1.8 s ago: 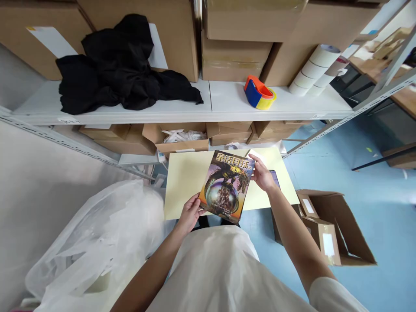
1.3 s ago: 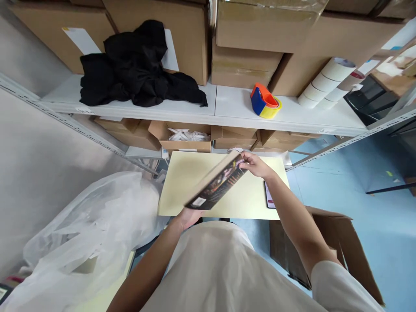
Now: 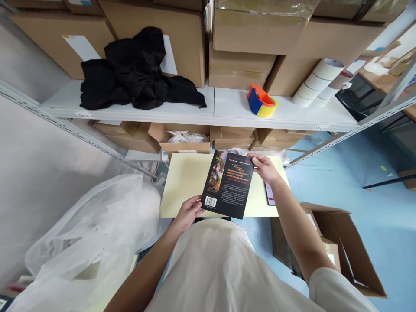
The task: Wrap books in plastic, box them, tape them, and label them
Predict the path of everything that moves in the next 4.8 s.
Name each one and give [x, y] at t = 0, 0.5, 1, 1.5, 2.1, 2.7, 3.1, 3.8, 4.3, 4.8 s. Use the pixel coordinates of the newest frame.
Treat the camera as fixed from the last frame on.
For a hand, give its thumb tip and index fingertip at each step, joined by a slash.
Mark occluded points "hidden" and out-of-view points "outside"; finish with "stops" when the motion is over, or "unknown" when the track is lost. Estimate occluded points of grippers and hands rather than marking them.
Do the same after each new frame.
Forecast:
book with dark fantasy cover: [228, 184] [222, 185] [225, 183] [222, 182] [198, 178] [186, 172] [184, 168] stops
orange and blue tape dispenser: [262, 101] [262, 101] [262, 101] [262, 101] [262, 101] [262, 101] [262, 101] [259, 104] [260, 154] [246, 177]
left hand: [203, 203]/[204, 197] [208, 204]/[212, 202] [209, 195]/[209, 193] [203, 192]/[205, 187] [185, 185]/[181, 175] [172, 177]/[173, 170] [176, 171]/[173, 159] unknown
right hand: [253, 159]/[248, 156] [239, 161]/[236, 156] [225, 157]/[221, 153] [238, 184]/[234, 175] [209, 176]/[207, 173] [195, 171]/[194, 170] [203, 171]/[205, 165] [268, 101]/[268, 103] [266, 167]/[272, 158] [249, 187]/[254, 180]

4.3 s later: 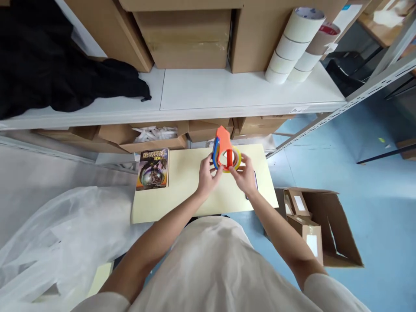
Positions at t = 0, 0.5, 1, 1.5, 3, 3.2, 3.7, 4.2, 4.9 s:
orange and blue tape dispenser: [225, 152] [222, 173] stops
small white foam wrap piece: hidden hidden hidden hidden outside outside outside [105, 242] [154, 205]
left hand: [221, 167]/[214, 153] [222, 185]/[217, 175] [222, 187]/[219, 179] [212, 198]/[209, 188] outside outside outside [32, 270]/[45, 235] [114, 212]/[102, 220]
right hand: [229, 168]/[239, 155] [224, 184]/[231, 175] [225, 186]/[234, 173] [230, 187]/[236, 177] outside outside outside [126, 197]/[133, 196] [171, 183]/[176, 182]

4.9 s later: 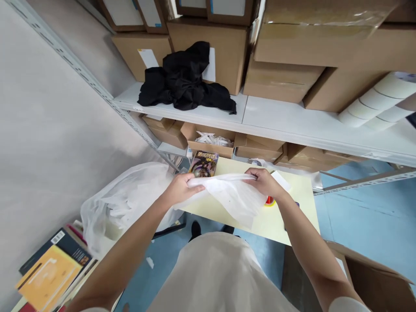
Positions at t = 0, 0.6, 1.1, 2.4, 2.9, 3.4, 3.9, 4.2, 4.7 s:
small white foam wrap piece: [228, 192] [156, 206] [143, 246] hidden hidden hidden hidden hidden hidden
long white foam wrap sheet: hidden hidden hidden [105, 146] [87, 118] [91, 155] [121, 161] [176, 171] [215, 203]
left hand: [200, 186]/[190, 189] [122, 217]/[126, 212] [116, 252]/[123, 246] [91, 181]/[97, 183] [43, 176]/[53, 170] [77, 182]/[65, 155] [64, 177]/[70, 174] [119, 154]/[122, 153] [185, 184]/[186, 180]
right hand: [244, 180]/[245, 181] [177, 178]/[181, 177] [153, 205]/[152, 201] [65, 115]/[88, 117] [25, 74]/[63, 82] [60, 123]/[87, 123] [162, 119]/[174, 126] [227, 169]/[229, 175] [251, 209]/[249, 211]

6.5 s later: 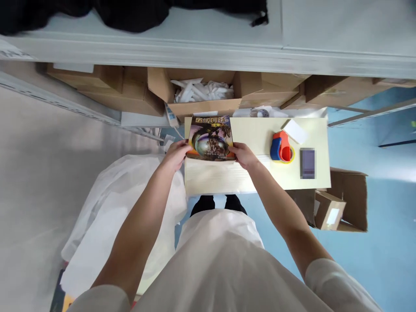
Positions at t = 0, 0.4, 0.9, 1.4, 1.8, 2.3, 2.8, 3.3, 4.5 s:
book with dark fantasy cover: [211, 139] [285, 176] [284, 180] [285, 180] [286, 180] [303, 175] [277, 169] [242, 163] [221, 164]
long white foam wrap sheet: [218, 177] [218, 177] [218, 177] [218, 177] [223, 173] [233, 165] [238, 165] [228, 166] [218, 167]
left hand: [193, 149]/[194, 144] [236, 184]/[235, 173] [240, 186]/[238, 172] [241, 188]/[242, 172] [241, 188]/[243, 173] [257, 180]/[261, 169] [241, 166]/[239, 168] [218, 165]/[216, 160] [201, 167]/[211, 167]
right hand: [225, 147]/[226, 148] [268, 181]/[265, 176] [266, 182]/[266, 174] [263, 175]/[262, 170] [273, 181]/[273, 173] [283, 176]/[284, 173] [247, 182]/[244, 170] [240, 182]/[237, 172] [206, 180]/[212, 168]

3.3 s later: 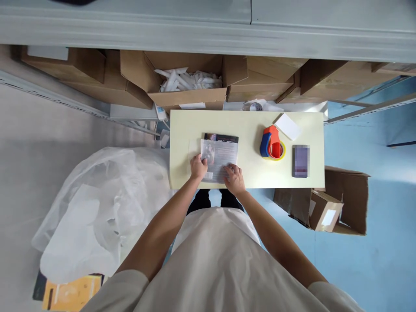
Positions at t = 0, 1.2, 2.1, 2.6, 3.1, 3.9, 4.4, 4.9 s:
book with dark fantasy cover: [219, 158] [200, 157] [197, 158] [190, 129] stops
long white foam wrap sheet: [216, 161] [202, 162] [198, 162] [190, 133] stops
left hand: [204, 160]/[203, 156] [182, 162]/[195, 161] [189, 176]/[183, 171] unknown
right hand: [226, 178]/[224, 168] [187, 175]/[194, 163] [210, 177]/[209, 171] [205, 148]/[203, 146] [210, 152]/[212, 144] [214, 192]/[211, 186] [154, 296]/[154, 292] outside

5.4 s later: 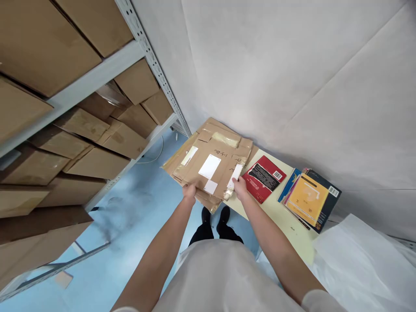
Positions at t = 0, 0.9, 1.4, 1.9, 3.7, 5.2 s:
brown cardboard box with white labels: [209, 163] [212, 155] [244, 245] outside outside outside
left hand: [197, 181]/[195, 181] [170, 156]/[167, 160] [215, 209]/[213, 204] outside outside outside
right hand: [232, 179]/[232, 177] [246, 173]/[261, 166] [328, 296]/[354, 305] unknown

